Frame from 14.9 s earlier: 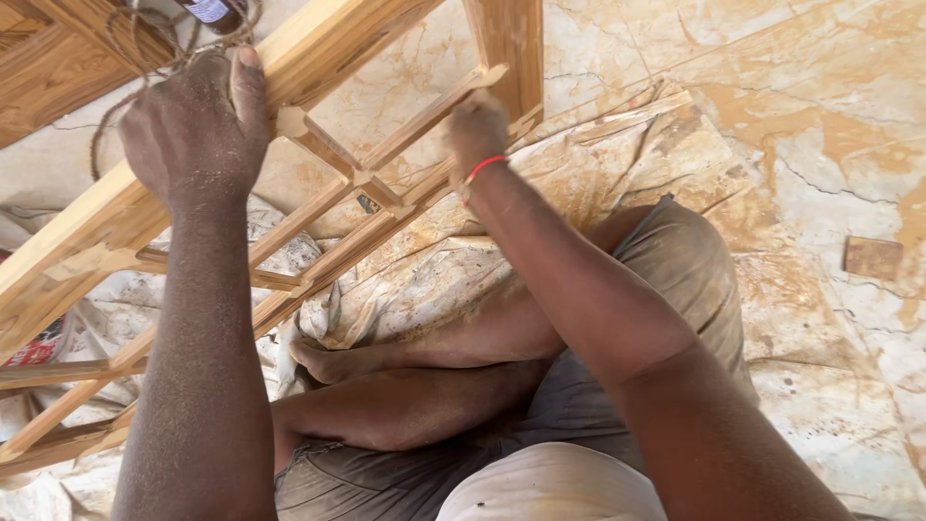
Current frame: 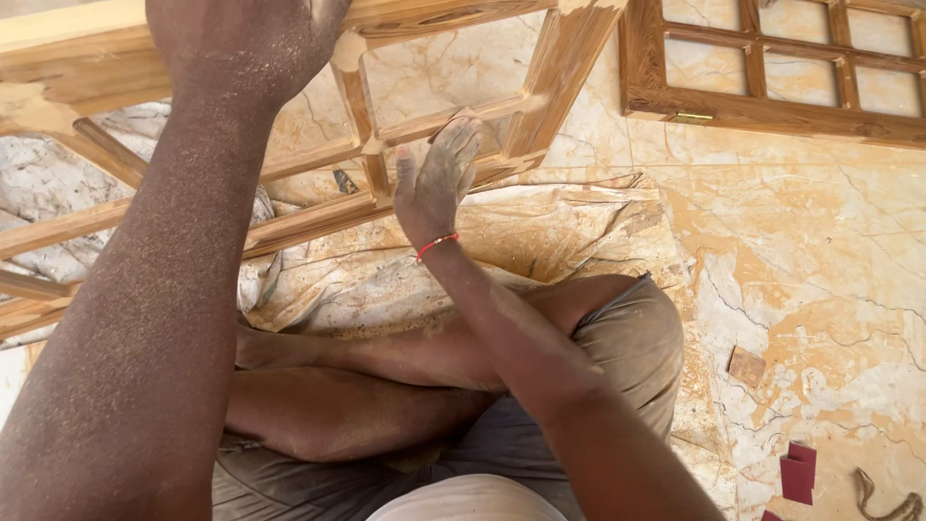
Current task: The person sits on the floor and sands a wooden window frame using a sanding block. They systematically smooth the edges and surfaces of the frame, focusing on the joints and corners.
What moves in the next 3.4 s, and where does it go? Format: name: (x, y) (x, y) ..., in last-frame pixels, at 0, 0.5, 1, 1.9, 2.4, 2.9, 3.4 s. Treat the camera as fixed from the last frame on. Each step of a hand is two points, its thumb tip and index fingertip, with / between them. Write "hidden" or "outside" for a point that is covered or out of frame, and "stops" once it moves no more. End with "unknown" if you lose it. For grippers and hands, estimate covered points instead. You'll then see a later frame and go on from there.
light wooden window frame: hidden (177, 204) (199, 191) (223, 178) (241, 213) (212, 215) (223, 213)
small folded sandpaper piece: (446, 126) (419, 145) hidden hidden hidden hidden hidden
right hand: (423, 130)/(482, 107) (376, 180)/(428, 145) (361, 203)/(384, 145) (396, 165)/(408, 122) (414, 205)/(449, 157) (397, 177)/(433, 127) (381, 166)/(400, 108)

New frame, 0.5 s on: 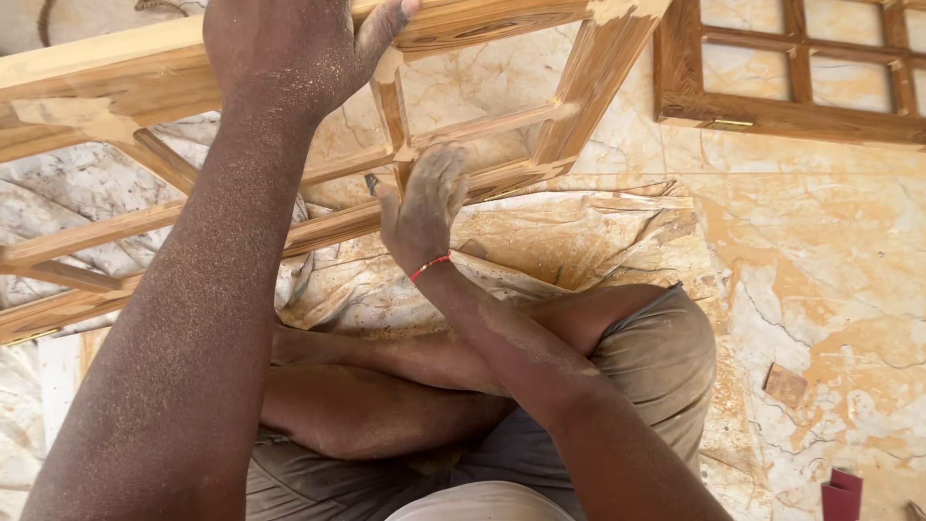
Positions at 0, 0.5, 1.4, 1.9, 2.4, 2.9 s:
light wooden window frame: (210, 205) (229, 194) (250, 183) (268, 215) (243, 216) (252, 215)
right hand: (396, 186)/(447, 152) (381, 208)/(405, 152) (416, 171)/(428, 130) (432, 211)/(467, 164) (417, 183)/(453, 134) (402, 172)/(421, 117)

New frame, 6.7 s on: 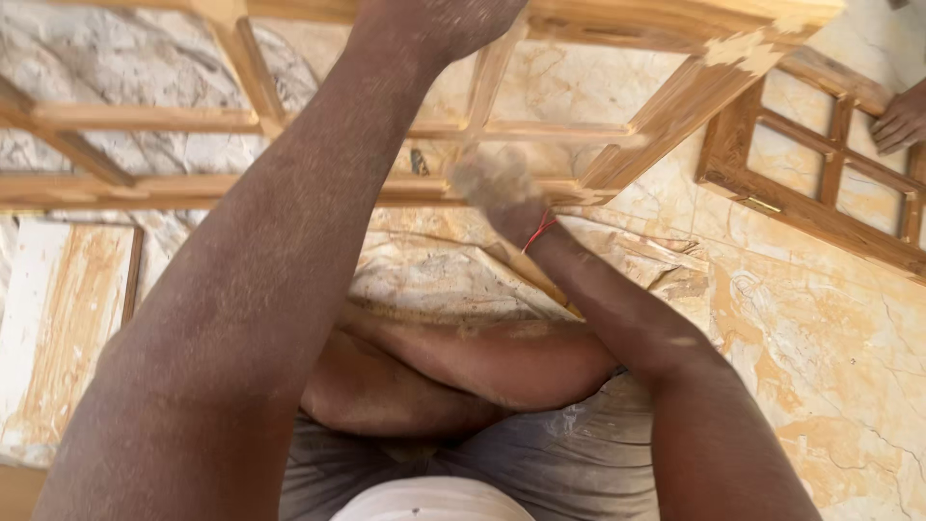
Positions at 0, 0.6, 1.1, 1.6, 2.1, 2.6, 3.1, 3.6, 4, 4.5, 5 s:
light wooden window frame: hidden (254, 144) (231, 151) (227, 156) (231, 148) (241, 153) (246, 152) (280, 132) (274, 123) (282, 147) (272, 133)
small folded sandpaper piece: hidden (427, 207) (421, 198) (421, 192) (418, 192) (419, 198) (422, 201) (474, 181) (473, 182) (471, 197) (464, 182)
right hand: (499, 192)/(455, 177) (430, 227)/(420, 217) (412, 201)/(425, 204) (410, 185)/(425, 198) (407, 188)/(420, 204) (411, 192)/(419, 206) (423, 180)/(431, 199) (453, 174)/(460, 200) (462, 186)/(470, 211) (458, 180)/(466, 205) (452, 184)/(462, 202)

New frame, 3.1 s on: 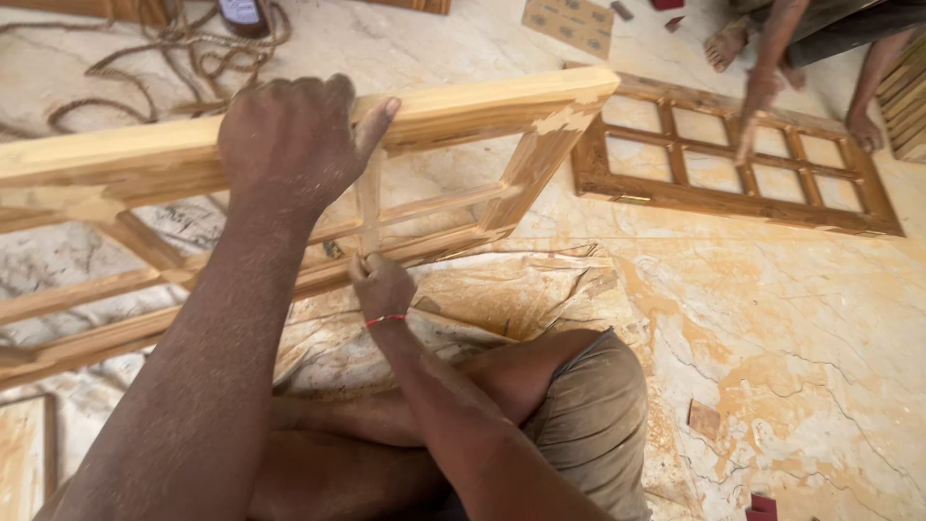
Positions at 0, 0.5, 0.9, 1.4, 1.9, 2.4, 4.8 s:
light wooden window frame: (176, 272) (209, 243) (200, 235) (213, 257) (200, 244) (210, 264) hidden
small folded sandpaper piece: (363, 265) (408, 237) (408, 238) (409, 252) (400, 240) (406, 272) (360, 285)
left hand: (395, 110)/(320, 126) (455, 103)/(390, 115) (457, 108)/(394, 116) (463, 113)/(400, 112) (445, 104)/(383, 115) (456, 122)/(396, 126) unknown
right hand: (360, 245)/(371, 261) (388, 235)/(399, 257) (398, 244)/(411, 265) (394, 239)/(406, 260) (389, 244)/(402, 258) (398, 262)/(409, 271) (350, 279)/(349, 279)

